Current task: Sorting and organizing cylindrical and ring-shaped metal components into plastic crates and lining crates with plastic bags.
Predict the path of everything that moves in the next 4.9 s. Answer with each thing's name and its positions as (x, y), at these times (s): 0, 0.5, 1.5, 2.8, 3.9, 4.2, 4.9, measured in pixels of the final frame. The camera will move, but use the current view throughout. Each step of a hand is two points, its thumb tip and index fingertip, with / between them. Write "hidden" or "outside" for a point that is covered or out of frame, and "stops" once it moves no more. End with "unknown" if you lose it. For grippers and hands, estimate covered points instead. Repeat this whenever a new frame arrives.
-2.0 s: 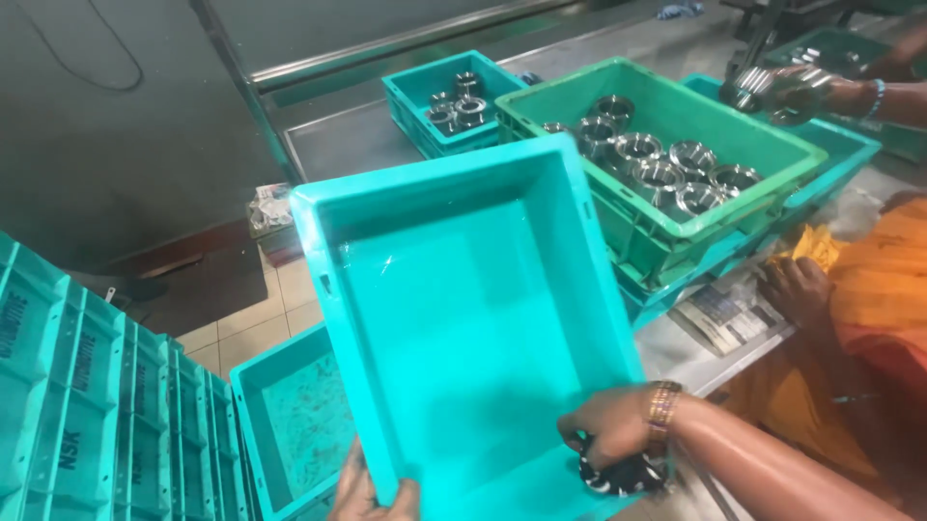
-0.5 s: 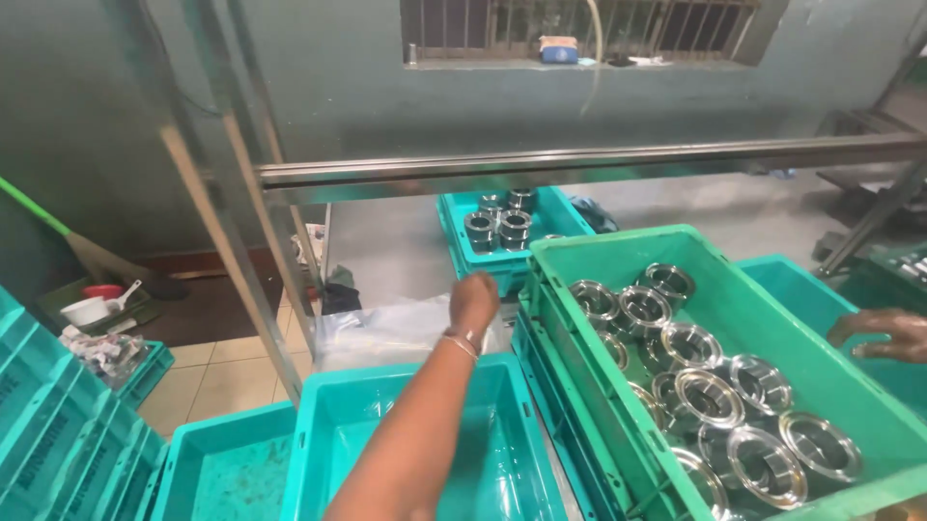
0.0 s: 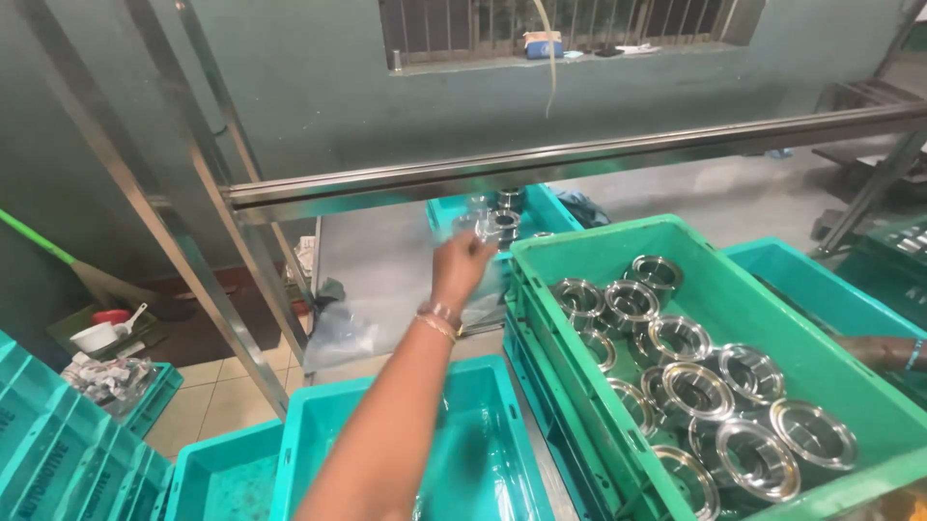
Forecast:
clear plastic bag: (394, 311) (466, 286) (435, 510) (409, 385) (460, 474) (443, 481) (457, 510)
left hand: (493, 249)/(479, 255) (435, 144)/(462, 152) (417, 339)/(437, 308) (388, 449)/(405, 432) (449, 475)/(425, 426) outside (402, 510)/(393, 496)

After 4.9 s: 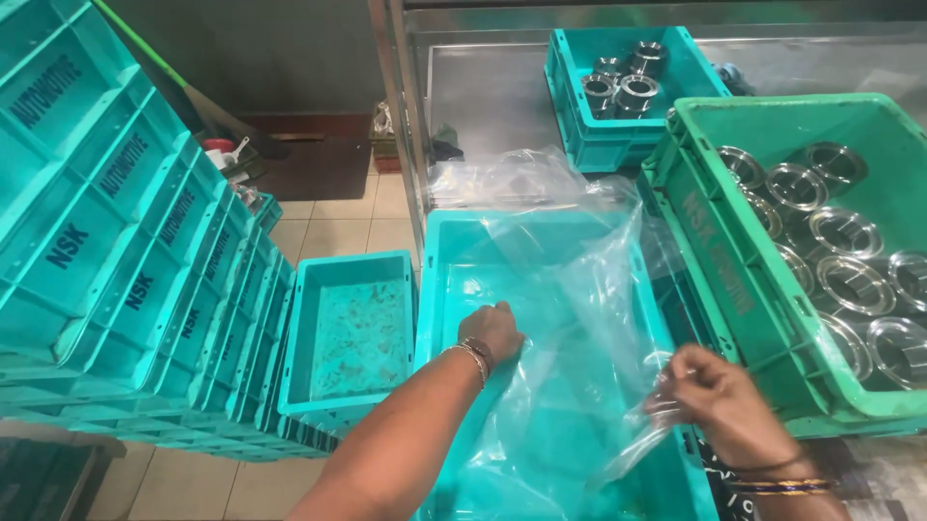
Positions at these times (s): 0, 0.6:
clear plastic bag: (572, 340) (564, 319)
left hand: (511, 333)/(501, 321) (483, 256)/(487, 256)
right hand: (668, 387)/(676, 384) (729, 434)/(702, 396)

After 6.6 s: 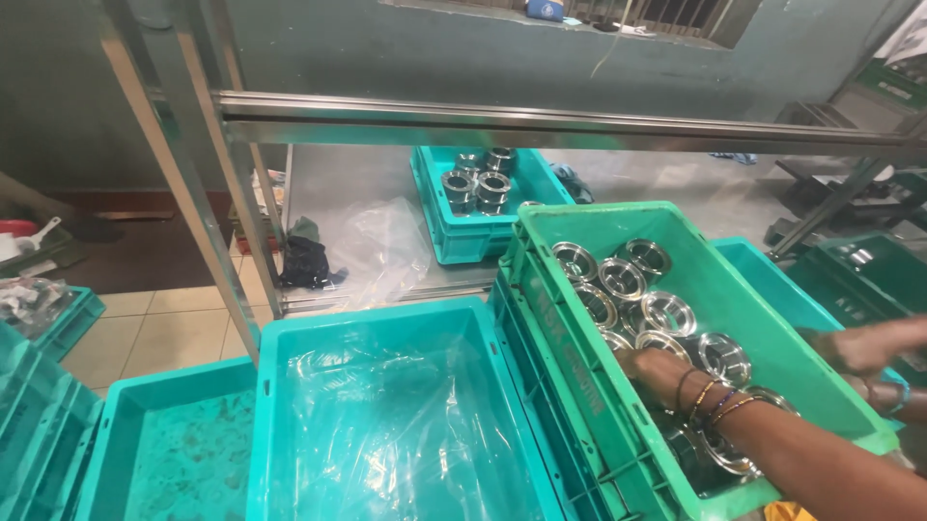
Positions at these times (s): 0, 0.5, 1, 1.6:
bunch of shiny metal rings: (663, 356) (647, 331) (766, 321) (769, 332)
right hand: (627, 381)/(607, 366) (660, 361)/(651, 340) (756, 326)/(763, 297) (778, 326)/(784, 302)

